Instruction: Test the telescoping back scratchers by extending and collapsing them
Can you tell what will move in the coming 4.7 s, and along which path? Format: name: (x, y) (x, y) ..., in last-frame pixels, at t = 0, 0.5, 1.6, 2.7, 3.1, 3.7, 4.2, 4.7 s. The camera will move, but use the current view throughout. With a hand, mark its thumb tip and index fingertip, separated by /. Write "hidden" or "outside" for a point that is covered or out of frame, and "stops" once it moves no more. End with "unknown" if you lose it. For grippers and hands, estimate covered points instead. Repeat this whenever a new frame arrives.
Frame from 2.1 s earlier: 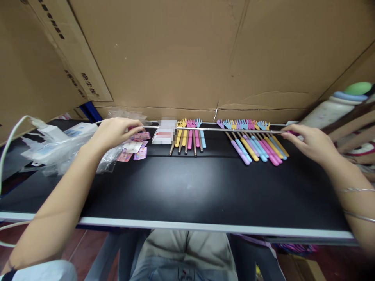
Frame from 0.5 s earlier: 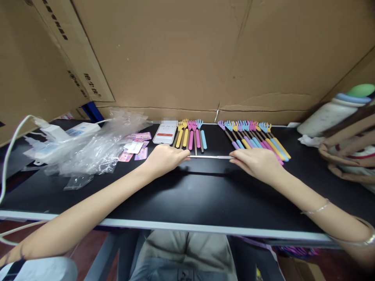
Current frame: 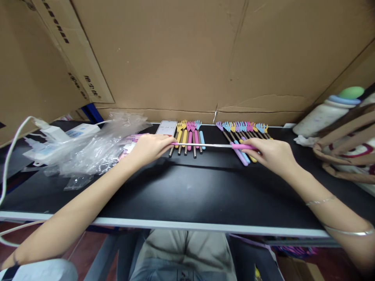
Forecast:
pink telescoping back scratcher: (210, 145) (208, 143) (205, 154) (199, 149) (208, 132) (216, 124) (214, 124) (209, 129)
left hand: (173, 145)/(172, 144) (170, 142)/(167, 141) (187, 154)/(182, 155) (187, 150)/(178, 149) (159, 131)/(153, 133) (134, 119)/(130, 122) (130, 121)/(129, 120) (126, 125)/(125, 124)
right hand: (242, 150)/(242, 146) (245, 148)/(242, 146) (228, 158)/(227, 154) (207, 149)/(216, 149) (249, 134)/(254, 137) (295, 130)/(299, 129) (294, 135)/(295, 131) (287, 141)/(284, 137)

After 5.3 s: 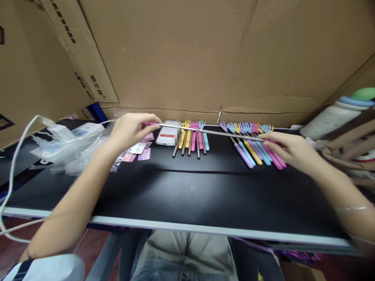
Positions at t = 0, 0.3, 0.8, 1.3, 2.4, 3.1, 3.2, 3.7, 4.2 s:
pink telescoping back scratcher: (212, 133) (211, 146) (206, 156) (206, 157) (217, 133) (220, 137) (224, 141) (214, 147) (220, 136)
left hand: (157, 126)/(157, 125) (182, 142)/(180, 143) (196, 156)/(193, 157) (196, 156)/(194, 155) (134, 126)/(133, 126) (160, 135)/(160, 137) (173, 139)/(171, 142) (201, 146)/(196, 149) (170, 133)/(166, 135)
right hand: (266, 143)/(259, 140) (243, 152)/(237, 149) (213, 158)/(213, 156) (210, 159)/(215, 158) (301, 143)/(301, 142) (267, 143)/(266, 140) (250, 143)/(249, 143) (217, 149)/(221, 151) (246, 141)/(248, 139)

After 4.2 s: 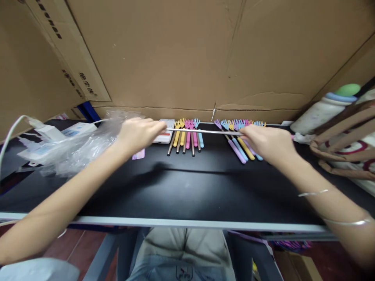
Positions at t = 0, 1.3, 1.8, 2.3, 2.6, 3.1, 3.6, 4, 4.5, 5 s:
pink telescoping back scratcher: (214, 132) (205, 126) (203, 141) (203, 150) (204, 151) (209, 127) (209, 132) (212, 132) (209, 150) (206, 147)
left hand: (164, 131)/(160, 132) (122, 124)/(122, 122) (179, 142)/(177, 140) (195, 151)/(189, 149) (194, 150)/(185, 149) (122, 123)/(121, 125) (125, 128)/(125, 128) (133, 129)/(133, 131) (193, 146)/(190, 150) (196, 145)/(190, 148)
right hand: (239, 137)/(241, 135) (282, 134)/(279, 132) (223, 141)/(220, 141) (208, 152)/(210, 152) (206, 154)/(215, 154) (286, 135)/(292, 138) (284, 140)/(286, 141) (276, 140)/(279, 142) (215, 150)/(222, 152) (210, 149)/(211, 148)

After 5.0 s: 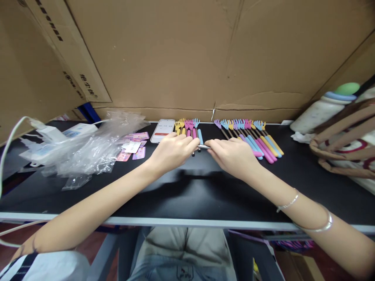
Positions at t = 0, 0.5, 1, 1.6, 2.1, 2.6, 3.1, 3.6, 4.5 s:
pink telescoping back scratcher: (205, 147) (214, 134) (208, 126) (206, 134) (207, 126) (206, 123) (204, 123) (210, 148) (209, 128)
left hand: (195, 144)/(190, 147) (158, 130)/(151, 132) (120, 122)/(118, 124) (126, 130)/(125, 128) (121, 127)/(119, 125) (125, 121)/(122, 120) (125, 121)/(123, 120) (194, 144)/(185, 147) (125, 123)/(123, 122)
right hand: (209, 148)/(210, 148) (246, 137)/(247, 135) (288, 131)/(289, 129) (278, 143)/(282, 140) (293, 130)/(294, 130) (288, 128)/(288, 125) (281, 131)/(280, 130) (220, 148)/(223, 147) (283, 136)/(285, 130)

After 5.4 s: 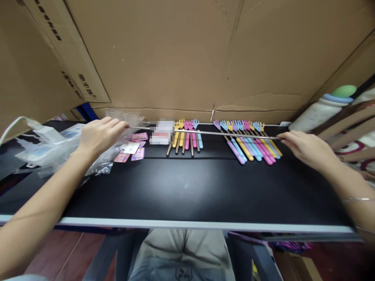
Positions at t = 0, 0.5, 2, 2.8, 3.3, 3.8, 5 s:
pink telescoping back scratcher: (207, 133) (215, 141) (216, 122) (209, 121) (206, 120) (208, 142) (213, 131)
left hand: (124, 128)/(125, 129) (182, 142)/(177, 143) (149, 123)/(143, 122) (122, 115)/(117, 117) (120, 114)/(121, 116) (171, 137)/(167, 140) (172, 131)/(167, 131)
right hand: (281, 142)/(278, 139) (229, 143)/(225, 142) (258, 124)/(261, 124) (284, 124)/(288, 124) (273, 128)/(277, 129) (229, 145)/(237, 146) (231, 134)/(238, 135)

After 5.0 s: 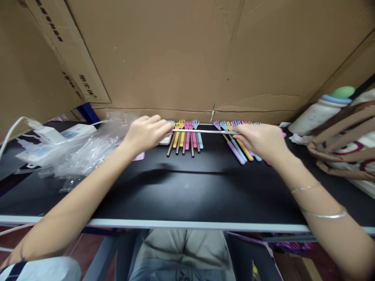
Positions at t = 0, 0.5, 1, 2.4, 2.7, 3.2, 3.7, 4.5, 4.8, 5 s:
pink telescoping back scratcher: (214, 132) (204, 119) (213, 121) (215, 151) (211, 150) (206, 150) (201, 139) (207, 136) (228, 123) (232, 124)
left hand: (173, 131)/(168, 132) (128, 115)/(128, 120) (128, 116)/(126, 120) (192, 147)/(185, 151) (196, 146)/(194, 150) (194, 150)/(191, 150) (179, 134)/(177, 132) (176, 124)/(179, 127) (189, 159)/(196, 152) (192, 164)/(197, 161)
right hand: (232, 135)/(238, 135) (274, 124)/(273, 124) (296, 129)/(298, 130) (218, 153)/(228, 153) (210, 151)/(218, 151) (205, 151)/(212, 152) (214, 147)/(214, 144) (215, 143)/(211, 145) (231, 127)/(228, 122) (233, 129)/(229, 124)

